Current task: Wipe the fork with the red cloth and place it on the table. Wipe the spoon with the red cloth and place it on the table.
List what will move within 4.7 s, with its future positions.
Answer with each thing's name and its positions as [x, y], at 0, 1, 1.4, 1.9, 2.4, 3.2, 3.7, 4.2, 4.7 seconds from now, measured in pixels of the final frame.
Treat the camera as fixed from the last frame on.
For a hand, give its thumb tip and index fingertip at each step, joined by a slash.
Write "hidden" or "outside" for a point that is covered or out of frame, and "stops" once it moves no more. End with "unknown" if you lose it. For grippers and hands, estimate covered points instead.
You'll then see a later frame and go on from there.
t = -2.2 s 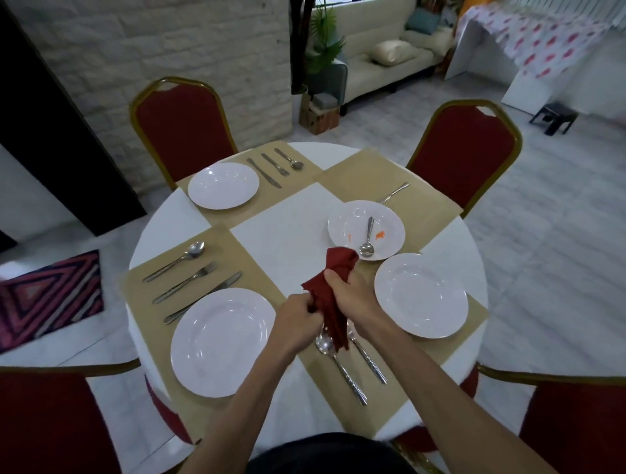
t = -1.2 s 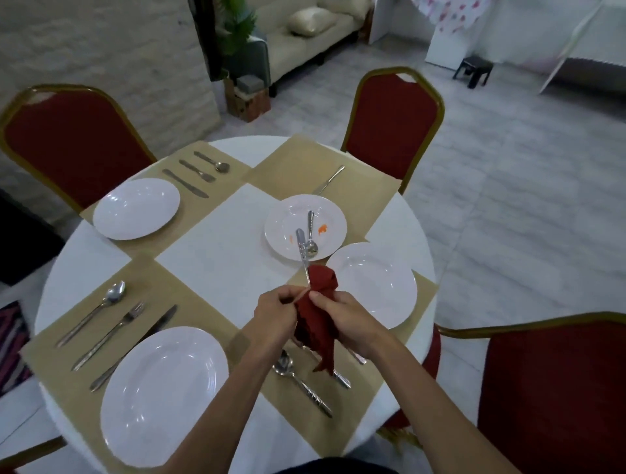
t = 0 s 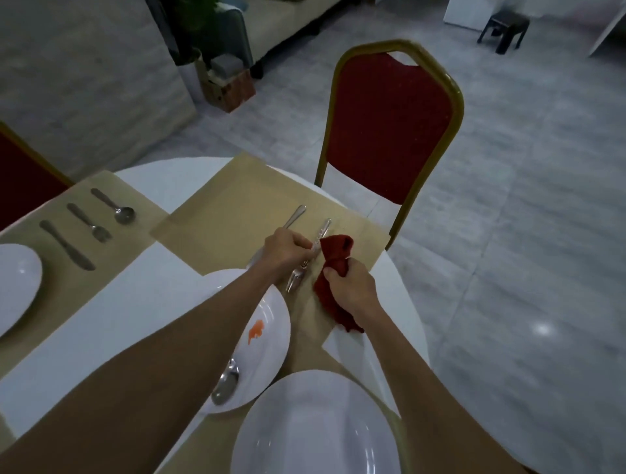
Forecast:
red cloth: [333, 279] [329, 277] [300, 311] [307, 416] outside outside outside outside outside
metal spoon: [229, 371] [229, 371] [233, 347] [205, 361] outside outside outside outside outside
left hand: [314, 256]/[312, 250] [301, 241]/[296, 237] [237, 327]/[226, 339] [207, 338]/[205, 353] outside outside outside outside outside
right hand: [331, 265]/[334, 267] [325, 266]/[331, 265] [302, 277]/[305, 285] [316, 368]/[292, 382] outside outside outside outside outside

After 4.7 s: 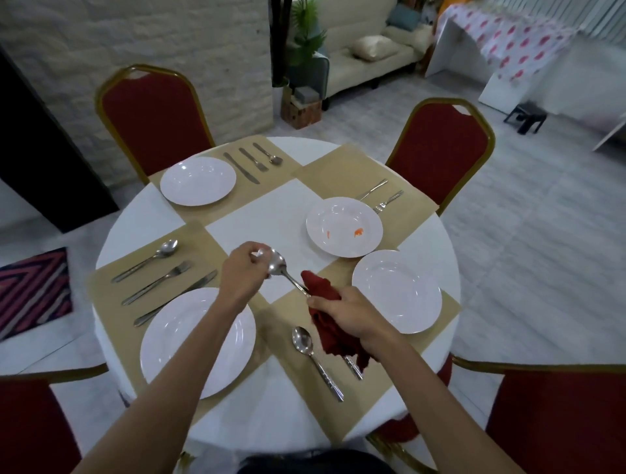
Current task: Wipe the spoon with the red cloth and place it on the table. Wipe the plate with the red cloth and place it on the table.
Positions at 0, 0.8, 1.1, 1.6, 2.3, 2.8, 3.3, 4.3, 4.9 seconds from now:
red cloth: [330, 319] [432, 238] [436, 226] [419, 222] [419, 221] [408, 221] [373, 238] [273, 253] [285, 250]
metal spoon: [291, 280] [395, 240] [393, 224] [400, 217] stops
white plate: [344, 227] [344, 227] [344, 227] [344, 227] [344, 227] [344, 227] [343, 229] [304, 256] [299, 274]
left hand: [268, 253]/[270, 260] [396, 235]/[395, 236] [405, 213]/[403, 214] [411, 208]/[408, 208] [411, 206]/[408, 202] [367, 201]/[367, 199] [336, 240]/[332, 242] [239, 226]/[256, 242] [231, 249]/[247, 265]
right hand: [309, 298]/[313, 307] [413, 222]/[419, 232] [438, 209]/[433, 218] [426, 210]/[421, 215] [426, 211]/[422, 214] [414, 205]/[413, 213] [378, 220]/[376, 228] [277, 265]/[272, 259] [281, 273]/[287, 249]

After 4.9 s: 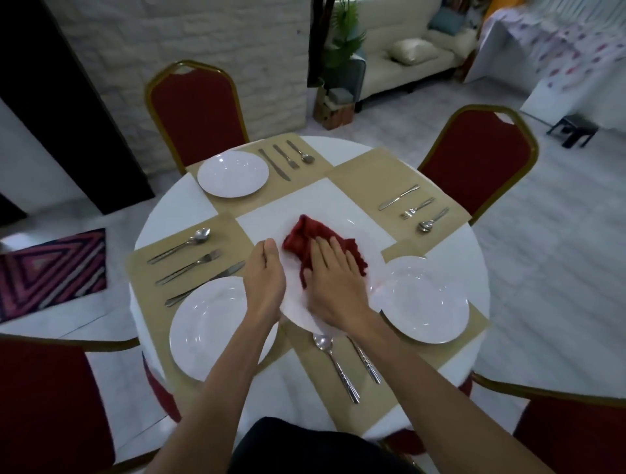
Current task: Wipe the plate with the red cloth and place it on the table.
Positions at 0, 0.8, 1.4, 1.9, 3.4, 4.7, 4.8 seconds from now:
red cloth: [315, 246] [306, 302] [300, 284] [314, 267] [299, 308] [325, 260] [338, 269]
white plate: [327, 272] [303, 259] [326, 289] [324, 299] [289, 284] [303, 312] [296, 292]
left hand: [265, 240]/[279, 257] [237, 230]/[252, 235] [260, 248]/[277, 262] [256, 255]/[268, 281] [226, 241]/[242, 262] [272, 239]/[267, 266] [256, 231]/[252, 258]
right hand: [310, 269]/[317, 245] [300, 324]/[295, 307] [286, 310]/[277, 289] [303, 291]/[307, 260] [298, 336]/[301, 326] [315, 273]/[348, 256] [326, 275]/[360, 269]

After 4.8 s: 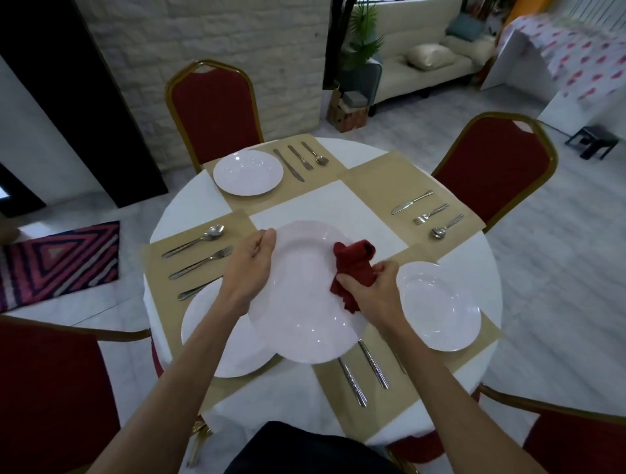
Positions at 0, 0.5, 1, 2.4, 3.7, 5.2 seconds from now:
red cloth: [352, 271] [373, 253] [379, 246] [386, 275] [369, 254] [437, 203]
white plate: [308, 291] [326, 260] [329, 266] [342, 256] [338, 262] [400, 188]
left hand: [274, 228]/[268, 255] [283, 238]/[285, 235] [302, 207]/[315, 213] [296, 239]/[297, 223] [276, 226]/[293, 238] [365, 200]/[368, 204]
right hand: [340, 275]/[373, 271] [362, 259]/[389, 250] [363, 253]/[391, 253] [368, 282]/[390, 281] [362, 269]/[378, 261] [433, 200]/[445, 189]

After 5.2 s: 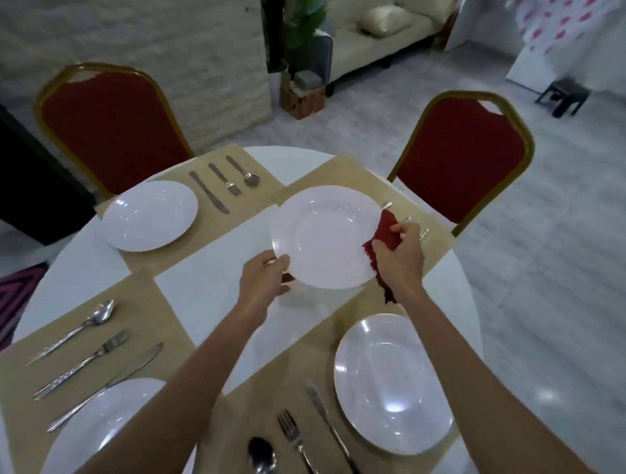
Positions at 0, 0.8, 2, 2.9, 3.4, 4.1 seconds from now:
red cloth: [383, 249] [367, 186] [376, 181] [316, 315] outside outside
white plate: [330, 237] [334, 189] [336, 190] [331, 194] stops
left hand: [286, 258]/[290, 263] [306, 204]/[308, 213] [310, 202]/[311, 212] [266, 315]/[276, 310] [219, 438]/[224, 433] outside
right hand: [377, 244]/[390, 230] [366, 187]/[372, 178] [378, 178]/[381, 171] [316, 294]/[323, 291] [230, 447]/[241, 453] outside

